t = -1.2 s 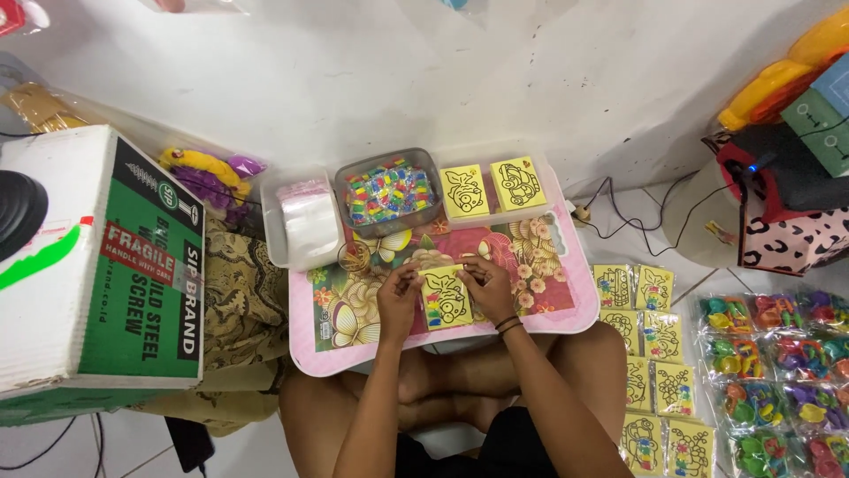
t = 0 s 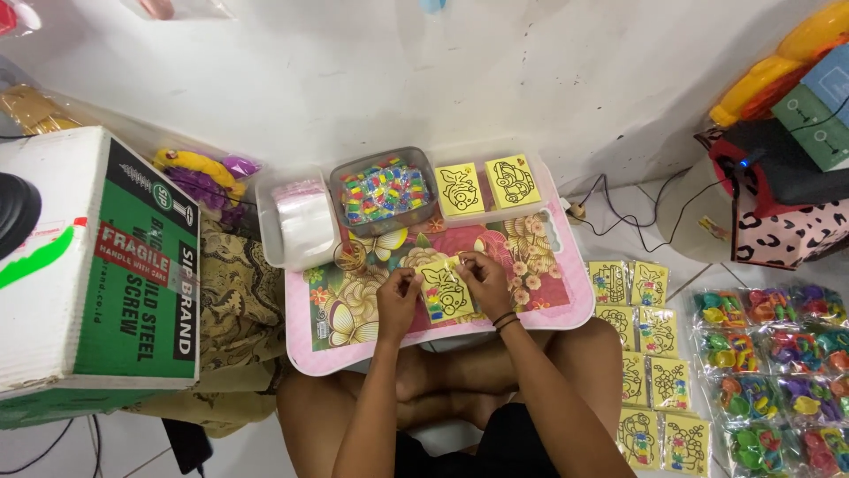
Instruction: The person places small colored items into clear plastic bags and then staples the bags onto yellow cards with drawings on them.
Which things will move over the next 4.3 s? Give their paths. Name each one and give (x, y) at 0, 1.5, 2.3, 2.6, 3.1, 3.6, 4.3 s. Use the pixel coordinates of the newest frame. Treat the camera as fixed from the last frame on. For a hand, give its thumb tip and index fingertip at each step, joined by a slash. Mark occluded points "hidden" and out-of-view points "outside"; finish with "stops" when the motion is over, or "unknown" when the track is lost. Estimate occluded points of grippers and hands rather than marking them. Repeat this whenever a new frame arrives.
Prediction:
yellow drawing card in clear plastic bag with colored items: (444, 289) (508, 260) (699, 325) (693, 360) (671, 368) (662, 331) (651, 269)
left hand: (422, 276)/(422, 279) (426, 279)/(420, 262) (428, 276)/(427, 263) (430, 273)/(429, 261) (432, 272)/(431, 261) (436, 277)/(436, 264) (437, 293)/(436, 273)
right hand: (456, 267)/(457, 263) (527, 250)/(535, 255) (727, 329)/(731, 339) (719, 362)/(724, 375) (695, 381)/(697, 377) (679, 342)/(685, 338) (676, 284)/(675, 272)

